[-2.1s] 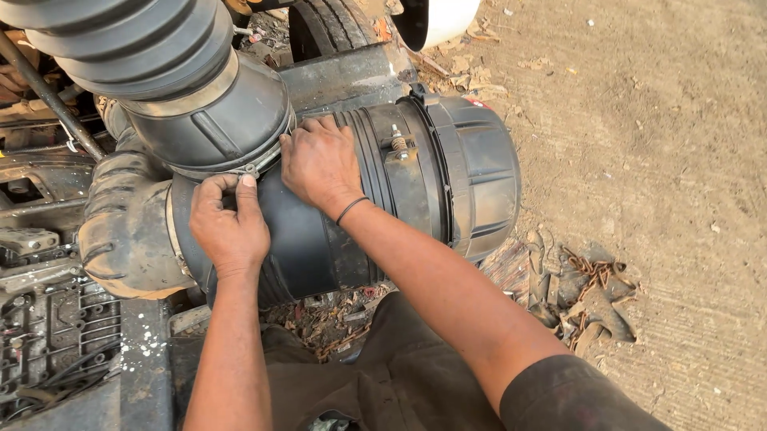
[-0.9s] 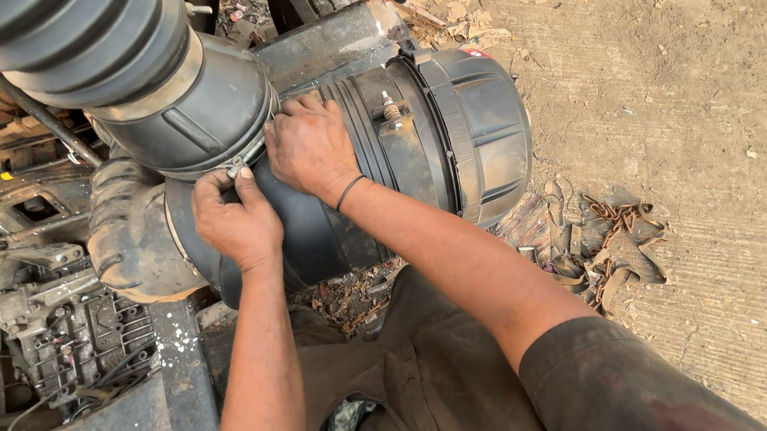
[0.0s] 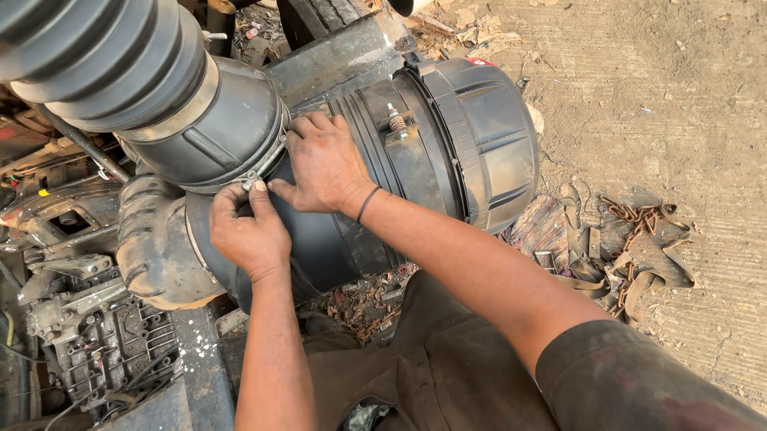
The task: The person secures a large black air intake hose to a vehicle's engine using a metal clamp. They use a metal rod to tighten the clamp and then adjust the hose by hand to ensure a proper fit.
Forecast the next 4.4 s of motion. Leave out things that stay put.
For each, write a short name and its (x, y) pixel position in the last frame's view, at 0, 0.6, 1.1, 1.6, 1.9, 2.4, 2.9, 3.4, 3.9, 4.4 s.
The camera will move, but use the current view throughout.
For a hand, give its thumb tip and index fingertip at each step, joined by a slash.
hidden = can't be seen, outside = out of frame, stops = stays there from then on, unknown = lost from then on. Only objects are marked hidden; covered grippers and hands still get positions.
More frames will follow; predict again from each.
metal band hose clamp: (251, 178) (257, 173) (274, 165) (289, 169) (290, 181) (289, 183) (273, 181) (279, 172) (274, 175) (270, 177)
left hand: (258, 181)/(248, 190) (265, 189)/(257, 182) (242, 184)/(232, 179) outside/(14, 219) outside (174, 142)/(173, 124) (241, 114)/(170, 104) (275, 178)/(176, 157) (266, 178)/(163, 156) (263, 180)/(154, 157)
right hand: (276, 186)/(299, 141) (259, 174)/(312, 141) (281, 161)/(322, 129) (291, 167)/(333, 129) (291, 180)/(332, 140) (290, 183)/(327, 143) (278, 185)/(320, 152) (282, 181)/(319, 131) (280, 193)/(318, 136) (277, 192)/(318, 148)

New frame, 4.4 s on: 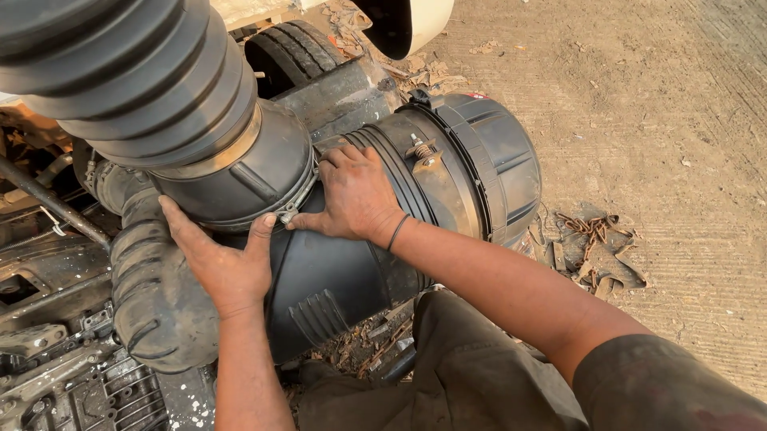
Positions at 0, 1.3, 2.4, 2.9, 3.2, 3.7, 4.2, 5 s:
left hand: (278, 216)/(160, 200) (262, 220)/(166, 195) (274, 217)/(164, 201) (281, 217)/(165, 202) stops
right hand: (294, 228)/(331, 181) (295, 223)/(334, 167) (288, 223)/(328, 175) (288, 226)/(329, 176) (292, 224)/(327, 170) (294, 220)/(334, 166) (295, 221)/(338, 171) (324, 176)/(331, 170)

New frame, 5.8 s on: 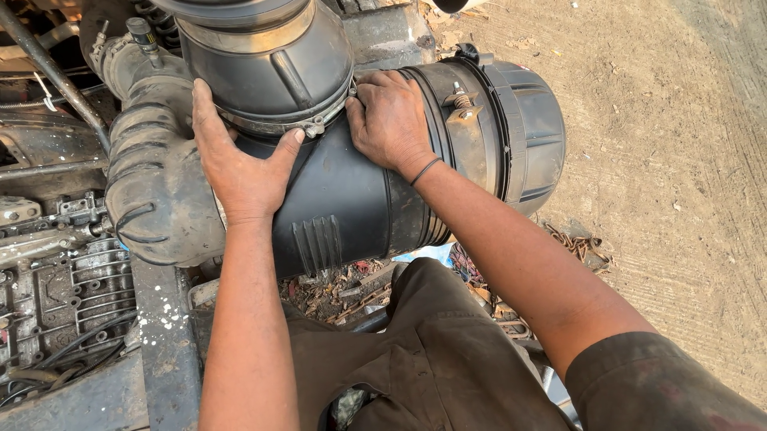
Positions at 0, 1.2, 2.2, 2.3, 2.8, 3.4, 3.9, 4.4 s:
left hand: (299, 134)/(194, 79) (290, 137)/(191, 85) (315, 146)/(229, 121) (315, 138)/(232, 121) (317, 144)/(266, 125) (326, 137)/(307, 131) (325, 136)/(308, 128) (326, 127)/(309, 128)

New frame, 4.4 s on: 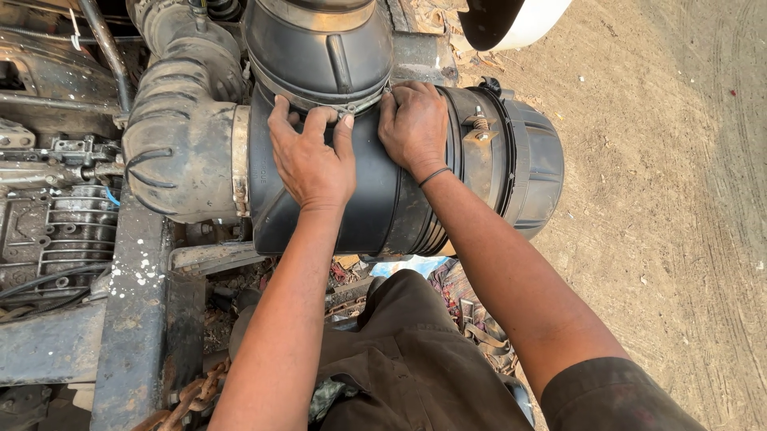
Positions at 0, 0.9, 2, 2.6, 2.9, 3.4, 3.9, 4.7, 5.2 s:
metal band hose clamp: (344, 110) (242, 93) (187, 78) (205, 2) (116, 11) (174, 152) (93, 299) (296, 362) (330, 332)
left hand: (351, 120)/(334, 118) (233, 101)/(232, 102) (220, 131)/(208, 117) (262, 87)/(240, 69) (186, 149)/(161, 138) (279, 342)/(261, 339) (326, 365)/(331, 349) (188, 269)/(241, 260) (290, 342)/(284, 374)
right hand: (387, 95)/(391, 101) (394, 79)/(394, 87) (374, 102)/(381, 92) (432, 57)/(441, 29) (395, 128)/(400, 112) (282, 223)/(258, 227) (254, 390)/(252, 385) (389, 335)/(397, 334) (377, 314)/(360, 297)

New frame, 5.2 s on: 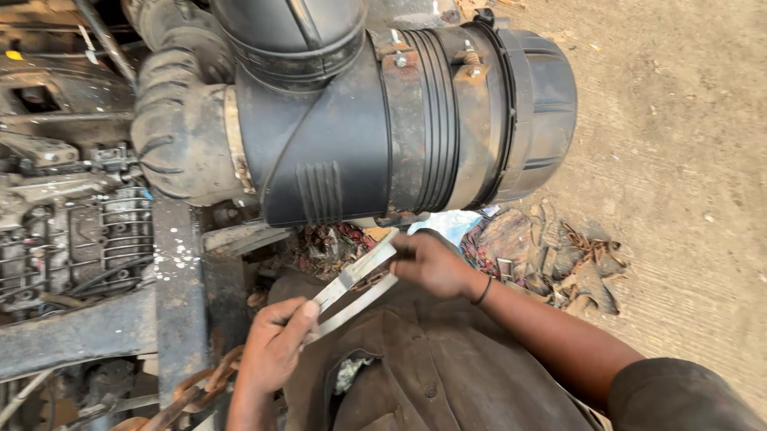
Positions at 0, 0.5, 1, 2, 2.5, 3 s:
metal band hose clamp: (350, 293) (349, 299) (363, 298) (284, 317) (272, 322) (303, 305)
left hand: (313, 305)/(312, 334) (327, 319)/(317, 306) (383, 300)/(368, 282) (378, 305)/(344, 276) (366, 296)/(359, 281) (338, 294)/(338, 279)
right hand: (394, 273)/(377, 259) (391, 272)/(386, 262) (388, 279)/(384, 269) (378, 256)/(381, 254) (379, 251)/(381, 262) (386, 282)/(384, 271)

